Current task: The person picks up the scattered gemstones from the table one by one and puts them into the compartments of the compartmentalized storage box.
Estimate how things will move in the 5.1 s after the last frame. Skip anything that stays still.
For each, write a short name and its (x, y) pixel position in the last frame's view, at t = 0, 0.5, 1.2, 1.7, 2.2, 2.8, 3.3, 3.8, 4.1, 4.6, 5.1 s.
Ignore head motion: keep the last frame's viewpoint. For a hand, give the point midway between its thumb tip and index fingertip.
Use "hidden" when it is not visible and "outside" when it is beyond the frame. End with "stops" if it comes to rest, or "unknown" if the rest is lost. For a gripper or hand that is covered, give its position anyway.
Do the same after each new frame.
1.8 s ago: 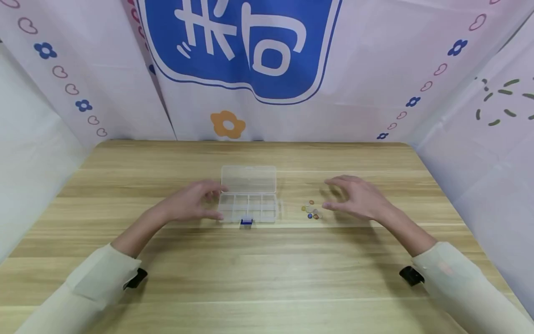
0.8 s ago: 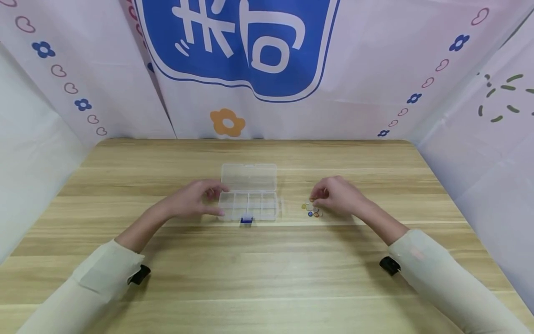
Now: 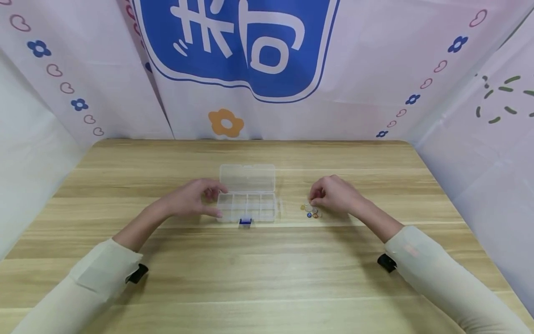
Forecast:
small amber gemstone: (310, 200) (309, 200) (307, 198) (305, 197) (301, 196) (292, 195) (285, 194) (277, 193) (272, 194) (266, 194) (259, 194)
right hand: (304, 203) (304, 201) (302, 199) (298, 197) (295, 197) (286, 196) (279, 195) (271, 195) (266, 195) (261, 195) (254, 195)

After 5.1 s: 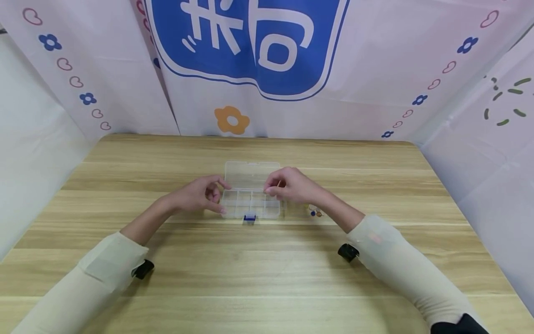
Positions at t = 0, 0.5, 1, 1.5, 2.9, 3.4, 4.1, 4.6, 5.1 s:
small amber gemstone: (264, 191) (259, 191) (252, 191) (244, 191) (235, 192) hidden hidden hidden hidden
right hand: (259, 192) (255, 190) (247, 192) (238, 192) (230, 194) (230, 194) (255, 190) (273, 191) (287, 192)

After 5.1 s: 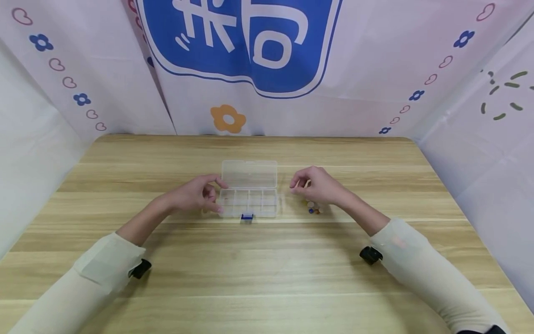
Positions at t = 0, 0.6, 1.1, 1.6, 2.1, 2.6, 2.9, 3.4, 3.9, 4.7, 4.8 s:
small pale pink gemstone: hidden hidden hidden (307, 197) (305, 194) (303, 192) (303, 189) (297, 184) (290, 185) (276, 186) (274, 186)
right hand: (284, 191) (297, 195) (298, 199) (300, 197) (300, 194) (299, 192) (297, 190) (291, 185) (284, 187) (270, 188) (269, 189)

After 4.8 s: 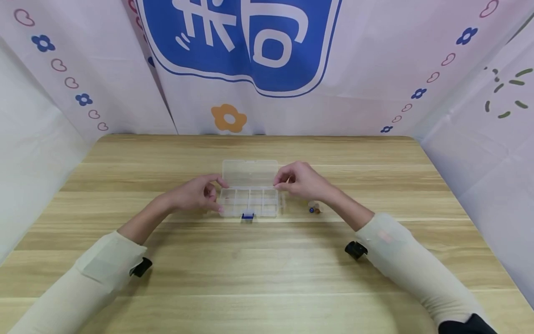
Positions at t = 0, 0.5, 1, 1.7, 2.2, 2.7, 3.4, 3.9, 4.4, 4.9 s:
small pale pink gemstone: (275, 186) (266, 188) (253, 192) (245, 195) (238, 196) (235, 197) (230, 199) hidden hidden hidden
right hand: (269, 188) (260, 190) (249, 193) (239, 195) (233, 197) (230, 198) (226, 200) (228, 198) (252, 189) (279, 190)

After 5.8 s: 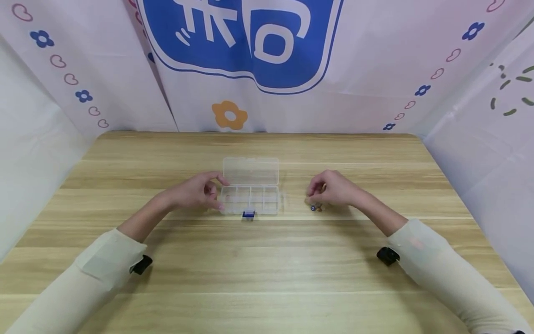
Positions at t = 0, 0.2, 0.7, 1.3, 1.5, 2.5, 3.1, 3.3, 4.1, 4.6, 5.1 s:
small white gemstone: (312, 201) (312, 201) (311, 197) (303, 192) (300, 190) (264, 187) (251, 188) (247, 188) (244, 189) (240, 194) (240, 194)
right hand: (302, 200) (304, 202) (304, 199) (297, 193) (293, 191) (258, 189) (245, 189) (241, 189) (239, 190) (261, 185) (282, 187)

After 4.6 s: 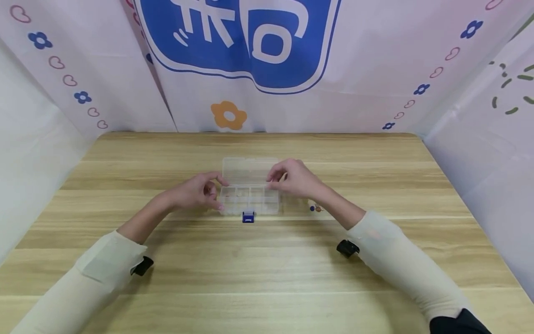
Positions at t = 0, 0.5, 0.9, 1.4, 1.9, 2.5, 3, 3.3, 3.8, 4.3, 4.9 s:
small yellow gemstone: (305, 200) (305, 200) (305, 200) (305, 200) (304, 200) (304, 200) (302, 197) (300, 195) (295, 192) (285, 190) (274, 191)
right hand: (260, 185) (281, 187) (292, 193) (297, 196) (297, 199) (298, 202) (297, 202) (295, 198) (290, 193) (280, 191) (268, 192)

